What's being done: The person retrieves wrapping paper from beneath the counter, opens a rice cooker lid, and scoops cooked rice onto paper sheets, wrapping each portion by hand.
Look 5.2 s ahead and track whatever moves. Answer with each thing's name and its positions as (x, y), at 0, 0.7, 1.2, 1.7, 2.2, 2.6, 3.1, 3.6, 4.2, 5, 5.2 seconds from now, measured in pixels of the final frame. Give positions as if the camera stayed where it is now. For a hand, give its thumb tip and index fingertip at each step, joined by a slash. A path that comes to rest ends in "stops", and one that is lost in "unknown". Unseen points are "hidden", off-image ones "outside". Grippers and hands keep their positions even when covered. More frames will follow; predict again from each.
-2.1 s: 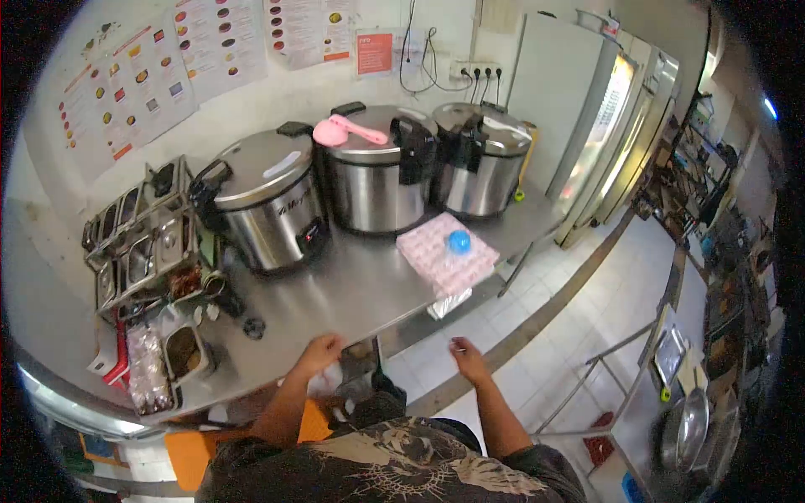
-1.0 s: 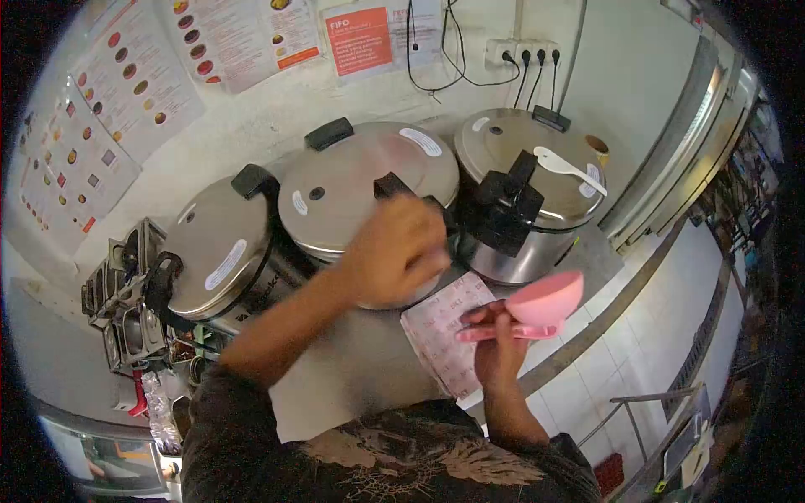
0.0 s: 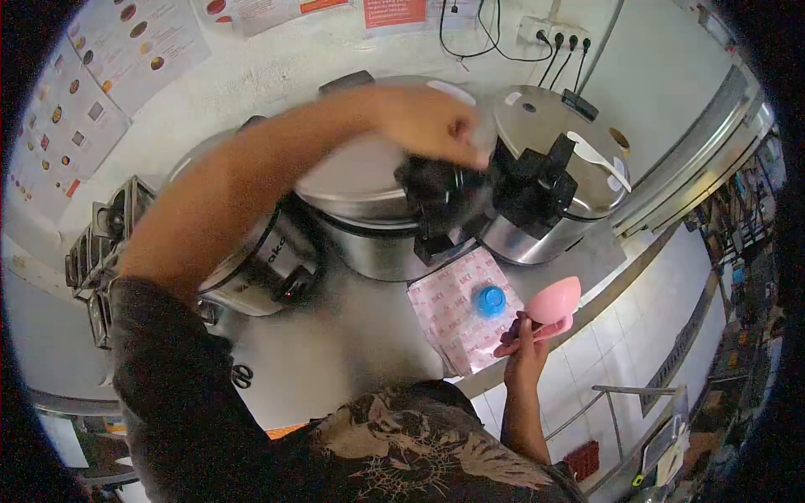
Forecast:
pink plastic rice scoop: (548, 312) (454, 317) (390, 330) (392, 332) (401, 340) (386, 337) (347, 346) (354, 346) (354, 339) (325, 341) (325, 337)
blue plastic rice mold: (489, 301) (489, 301) (489, 301) (489, 301) (489, 301) (489, 301) (489, 301) (490, 299) (472, 298) (473, 313) (473, 313)
steel Miyako rice cooker lid: (201, 157) (201, 157) (209, 204) (188, 178) (220, 210) (220, 204) (218, 204) (215, 215) stops
left hand: (475, 164)/(451, 141) (257, 188)/(246, 147) (136, 248)/(130, 238) (100, 170)/(91, 172) (138, 245)/(128, 246) (140, 252)/(131, 243) (142, 265)/(123, 259) (315, 362)/(304, 345) (372, 365)/(377, 354) (374, 365)/(376, 360) (428, 343)/(428, 341)
right hand: (526, 319)/(520, 315) (463, 356)/(467, 341) (412, 356)/(414, 351) (416, 359)/(415, 351) (414, 368)/(415, 357) (402, 368)/(398, 353) (374, 362)/(372, 344) (473, 319)/(505, 291) (457, 315)/(481, 286) (483, 302)/(505, 287) (492, 301)/(512, 296)

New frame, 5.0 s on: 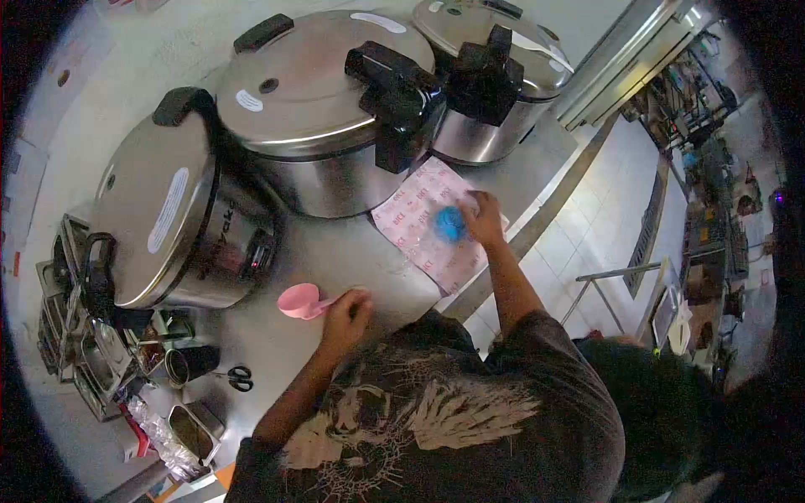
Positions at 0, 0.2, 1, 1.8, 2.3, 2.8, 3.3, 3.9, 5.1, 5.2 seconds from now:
pink plastic rice scoop: (308, 303) (457, 312) stops
pack of pink printed wrapping paper: (434, 224) (432, 226) (434, 229) (461, 205) (562, 184) (586, 227) (532, 223) (544, 207) (557, 243) (557, 243)
blue plastic rice mold: (449, 224) (449, 224) (439, 233) (434, 213) (528, 199) (577, 240) (530, 225) hidden hidden hidden
stack of white wrapping paper: hidden hidden hidden hidden hidden (490, 185) (472, 174) (495, 189) (538, 257) (541, 257)
left hand: (370, 306)/(370, 301) (415, 266)/(412, 266) (429, 238)/(428, 242) (410, 231)/(414, 235) (496, 221)/(495, 229) (483, 227)/(481, 211) (460, 197)/(463, 185) (464, 199)/(463, 188) (534, 257)/(527, 251) (531, 259)/(524, 250)
right hand: (456, 208)/(472, 189) (462, 207)/(481, 197) (443, 236)/(448, 210) (449, 232)/(444, 213) (549, 223)/(543, 202) (585, 261)/(587, 246) (538, 244)/(538, 230) (542, 206)/(542, 194) (536, 259)/(530, 245) (545, 254)/(542, 245)

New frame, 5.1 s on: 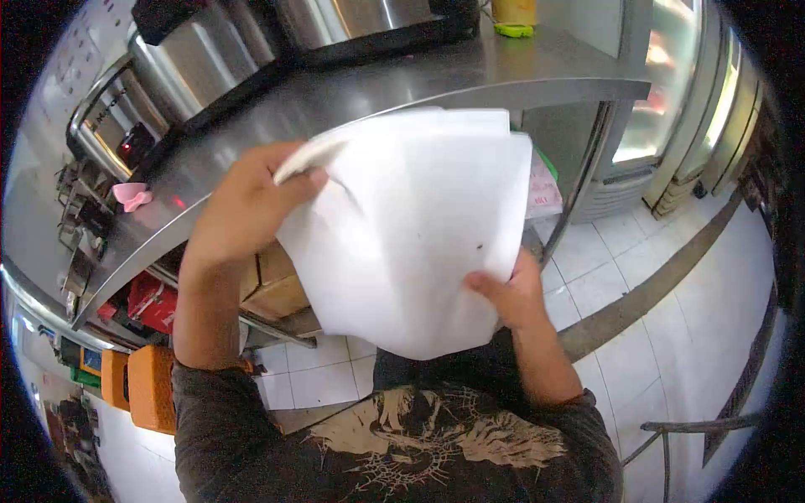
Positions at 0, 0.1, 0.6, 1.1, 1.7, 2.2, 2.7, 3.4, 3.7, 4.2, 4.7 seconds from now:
pink plastic rice scoop: (131, 196) (131, 196) (131, 196) (131, 196) (131, 196) (131, 196) (131, 196) (130, 177) (123, 187) (134, 202) (139, 201)
stack of white wrapping paper: (409, 229) (396, 215) (188, 1) (256, 152) (238, 152) (214, 147) (240, 149) stops
white plastic rice paddle: hidden hidden (353, 203) (353, 203) (353, 203) (353, 203) (361, 208) (407, 295) (315, 83) (309, 101) (309, 101)
left hand: (328, 183)/(331, 174) (285, 165)/(296, 152) unknown
right hand: (463, 278)/(470, 247) (473, 255)/(477, 229) outside (327, 86)/(312, 85) (285, 192)/(263, 168) (248, 162)/(246, 138) (387, 220)/(382, 209) (439, 265)/(414, 253) (341, 80)/(354, 65) outside outside

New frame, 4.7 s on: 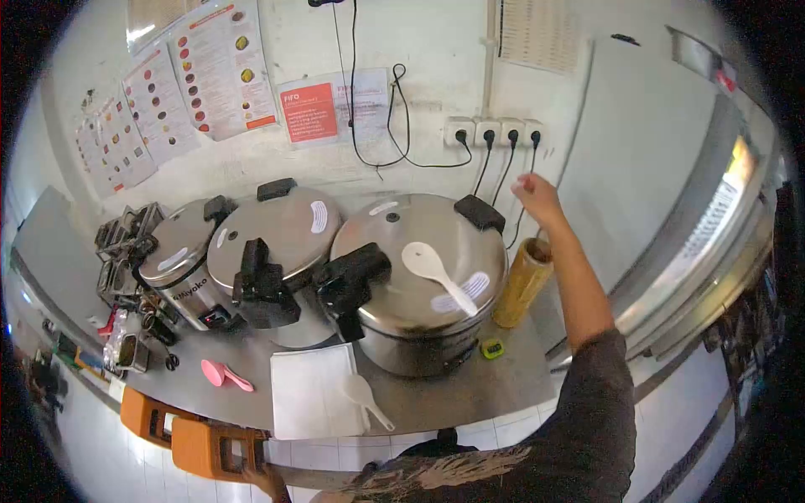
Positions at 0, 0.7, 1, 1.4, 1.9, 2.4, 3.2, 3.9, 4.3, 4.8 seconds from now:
white plastic rice paddle: (365, 399) (365, 399) (365, 399) (365, 399) (365, 399) (365, 399) (365, 399) (365, 399) (365, 399) (378, 378)
black power plug with cord: (513, 136) (517, 151) (548, 228) hidden hidden hidden hidden hidden hidden hidden
left hand: (262, 462)/(252, 459) outside outside outside outside outside outside outside outside (266, 422)/(261, 416)
right hand: (514, 187)/(521, 180) (515, 149)/(525, 153) (553, 228)/(554, 234) (526, 264)/(526, 265) (529, 263)/(528, 266) (458, 395)/(465, 385) (420, 317)/(438, 279) (434, 347)/(449, 317) (398, 406)/(397, 392) (385, 394)/(387, 377)

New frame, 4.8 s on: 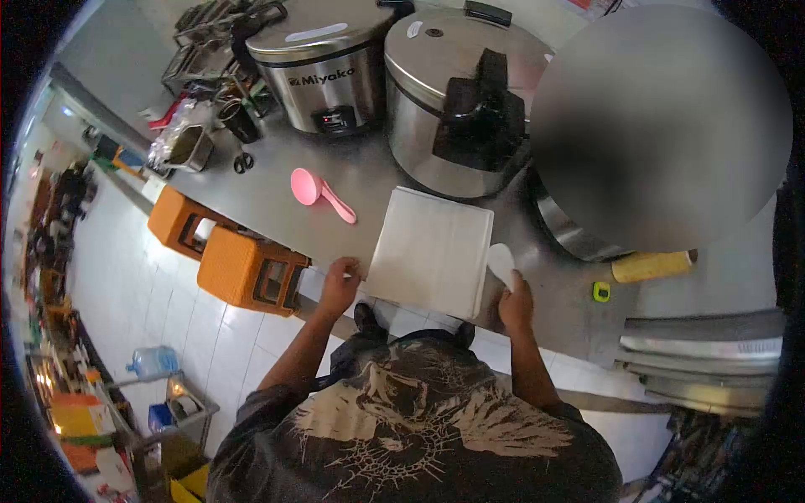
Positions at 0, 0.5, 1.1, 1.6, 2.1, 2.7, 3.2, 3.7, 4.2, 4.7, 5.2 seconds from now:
pink plastic rice scoop: (317, 191) (317, 191) (317, 191) (317, 191) (287, 167) (269, 152) stops
stack of white wrapping paper: (430, 253) (436, 252) (436, 249) (425, 247) (361, 217) (290, 164) (298, 162) (318, 162) (315, 158) (326, 192) (320, 190)
left hand: (359, 271)/(353, 261) (399, 254)/(390, 252) (395, 241)/(385, 241) (397, 242)/(390, 223) (309, 199)/(318, 191) (256, 158)/(266, 159) (277, 165)/(281, 156) (290, 158)/(295, 149) (279, 155)/(285, 150) (297, 183)/(298, 171) (279, 186)/(277, 169)
right hand: (505, 288)/(515, 270) (469, 268)/(484, 269) (463, 263)/(467, 254) (449, 270)/(457, 261) (366, 233)/(392, 236) (305, 191)/(317, 189) (304, 192)/(325, 177) (320, 187)/(338, 183) (334, 183)/(351, 179) (348, 203)/(367, 197) (351, 208)/(369, 198)

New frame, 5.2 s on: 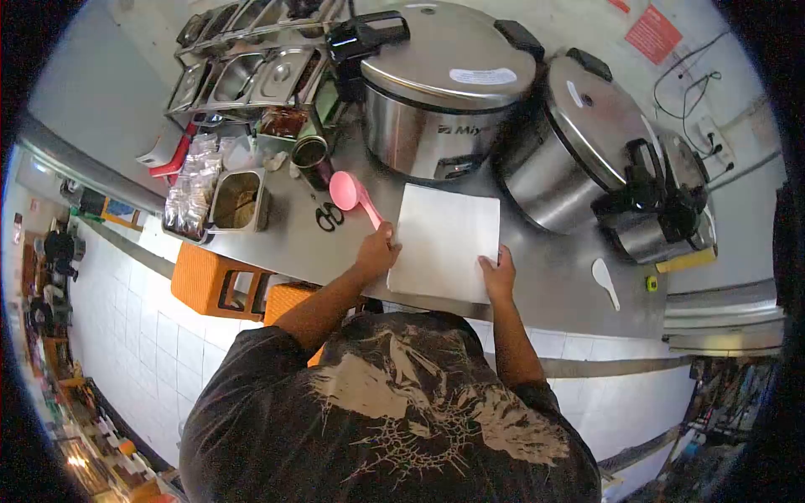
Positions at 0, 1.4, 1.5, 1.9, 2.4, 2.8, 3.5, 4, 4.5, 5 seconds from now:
large steel rice cooker lid with black latch: (601, 122) (605, 132) (605, 132) (607, 132) (608, 136) (612, 121) (649, 89) (656, 76) (636, 31) (634, 28)
left hand: (399, 245)/(390, 224) (408, 254)/(390, 243) (412, 250)/(394, 253) (405, 249)/(395, 251) (393, 248)/(388, 243) (429, 248)/(423, 237) (682, 109)/(685, 78) (696, 60)/(692, 42) outside outside
right hand: (481, 258)/(495, 245) (649, 175)/(653, 165) (656, 178)/(655, 165) (648, 192)/(642, 178) (653, 196)/(646, 183) (686, 169)/(678, 151) (727, 65)/(711, 64) (744, 123)/(748, 113) (674, 291)/(686, 281) (623, 313)/(627, 308)

